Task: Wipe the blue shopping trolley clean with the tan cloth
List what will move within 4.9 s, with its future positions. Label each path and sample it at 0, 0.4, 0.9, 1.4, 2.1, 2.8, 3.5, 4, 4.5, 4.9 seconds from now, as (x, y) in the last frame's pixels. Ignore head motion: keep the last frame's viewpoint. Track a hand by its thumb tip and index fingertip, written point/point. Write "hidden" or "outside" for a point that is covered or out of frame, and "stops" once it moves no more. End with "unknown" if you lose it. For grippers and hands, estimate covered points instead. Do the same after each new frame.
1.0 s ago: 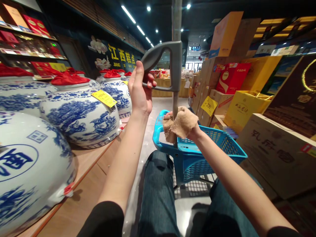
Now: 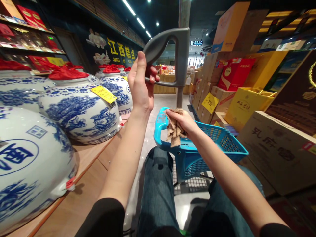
tan cloth: (174, 128) (172, 140) (172, 129) (173, 128) (176, 105) (180, 88) (184, 66) (172, 85) (173, 78) (178, 76)
left hand: (138, 43)/(148, 64) (137, 42)/(147, 63) (137, 45)/(147, 62) (137, 44)/(146, 62) (144, 44)/(149, 64) (144, 48)/(149, 64) (143, 48)/(150, 65) (143, 46)/(151, 64) (145, 48)/(152, 63) (145, 46)/(152, 63)
right hand: (165, 112)/(168, 117) (165, 131)/(165, 129) (166, 115)/(172, 123) (165, 116)/(173, 121) (177, 98)/(175, 92) unknown

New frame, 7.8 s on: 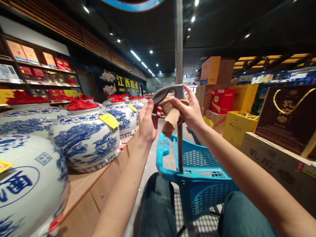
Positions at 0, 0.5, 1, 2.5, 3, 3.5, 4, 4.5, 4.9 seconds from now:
tan cloth: (171, 115) (178, 119) (175, 126) (160, 139) (155, 119) (148, 90) (167, 100) (157, 101) (172, 97)
left hand: (153, 98)/(156, 101) (188, 119)/(180, 110) (174, 121)/(167, 118) (145, 110)/(156, 108) unknown
right hand: (172, 101)/(179, 85) (189, 101)/(184, 92) (182, 134)/(170, 146) (182, 116)/(173, 124) (181, 117)/(173, 124) (181, 117)/(173, 124) (181, 117)/(173, 124) (181, 117)/(176, 127) (183, 116)/(179, 127)

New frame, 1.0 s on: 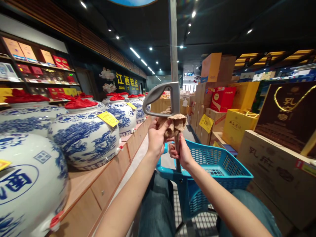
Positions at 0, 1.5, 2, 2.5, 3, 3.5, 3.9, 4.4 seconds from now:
tan cloth: (173, 125) (158, 138) (152, 118) (144, 88) (164, 98) (154, 99) (170, 95) (158, 98)
left hand: (171, 119)/(164, 117) (142, 108)/(154, 107) unknown
right hand: (180, 133)/(168, 145) (179, 114)/(171, 122) (178, 115)/(170, 122) (178, 115)/(170, 123) (178, 115)/(170, 123) (179, 116)/(174, 125) (180, 115)/(176, 126) (180, 115)/(176, 127)

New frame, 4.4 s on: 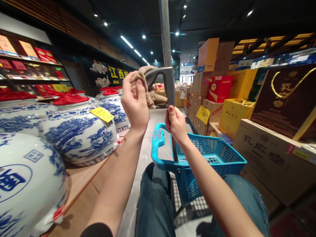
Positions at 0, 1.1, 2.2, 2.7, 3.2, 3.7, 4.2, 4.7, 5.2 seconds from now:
tan cloth: (147, 88) (141, 88) (149, 97) (145, 92) (141, 91) (130, 76) (151, 78) (148, 88) (138, 107)
blue shopping trolley: (195, 166) (194, 164) (189, 157) (190, 156) (192, 157) (193, 155) (195, 157) stops
left hand: (141, 78)/(142, 72) (161, 112)/(163, 111) (158, 107)/(160, 103) (159, 103)/(159, 99) (149, 100)/(152, 98) (117, 65)/(126, 69) (153, 77)/(154, 70) (146, 84)/(147, 82) (140, 107)/(133, 101)
right hand: (172, 105)/(170, 118) (172, 105)/(170, 117) (168, 100)/(164, 110) (167, 100)/(164, 110) (170, 99)/(167, 111) stops

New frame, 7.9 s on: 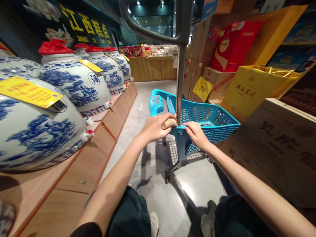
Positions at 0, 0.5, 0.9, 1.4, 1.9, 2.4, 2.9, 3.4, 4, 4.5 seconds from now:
tan cloth: (169, 122) (182, 126) (188, 121) (177, 123) (181, 124) (189, 123) (191, 123) (195, 122) (189, 120) (193, 121)
blue shopping trolley: (192, 126) (189, 120) (187, 119) stops
left hand: (169, 127)/(175, 121) (182, 134)/(189, 127) (185, 131)/(191, 123) (163, 113)/(165, 123) (172, 118)/(169, 126) (179, 121)/(176, 123) (187, 128)/(177, 122) (185, 128)/(177, 121) (183, 128)/(176, 123) (184, 129)/(174, 125)
right hand: (185, 128)/(179, 127) (188, 127)/(186, 116) (186, 125)/(188, 118) (176, 130)/(170, 124) (180, 134)/(175, 129) (192, 127)/(191, 123) (190, 128)/(188, 123) (195, 123)/(194, 120) (190, 120)/(187, 117) (191, 122)/(188, 118)

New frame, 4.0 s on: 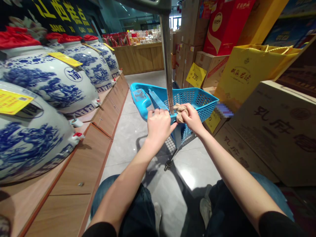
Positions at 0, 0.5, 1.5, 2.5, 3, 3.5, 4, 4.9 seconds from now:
tan cloth: (181, 113) (184, 113) (178, 116) hidden hidden hidden (173, 114) (169, 117)
blue shopping trolley: (177, 112) (176, 112) (175, 113) (172, 113) (172, 114) (172, 114) (169, 115) (165, 116)
left hand: (175, 122)/(167, 117) (175, 123)/(165, 119) (182, 121)/(182, 120) (168, 117)/(169, 114) (172, 118)/(174, 116) (171, 117)/(175, 113) (165, 121)/(170, 116) (161, 125)/(162, 123)
right hand: (181, 113)/(178, 110) (183, 114)/(179, 110) (177, 120)/(172, 114) (171, 126)/(164, 120) (172, 123)/(167, 122) (172, 123)/(166, 121) (173, 125)/(165, 119) (169, 126)/(162, 118)

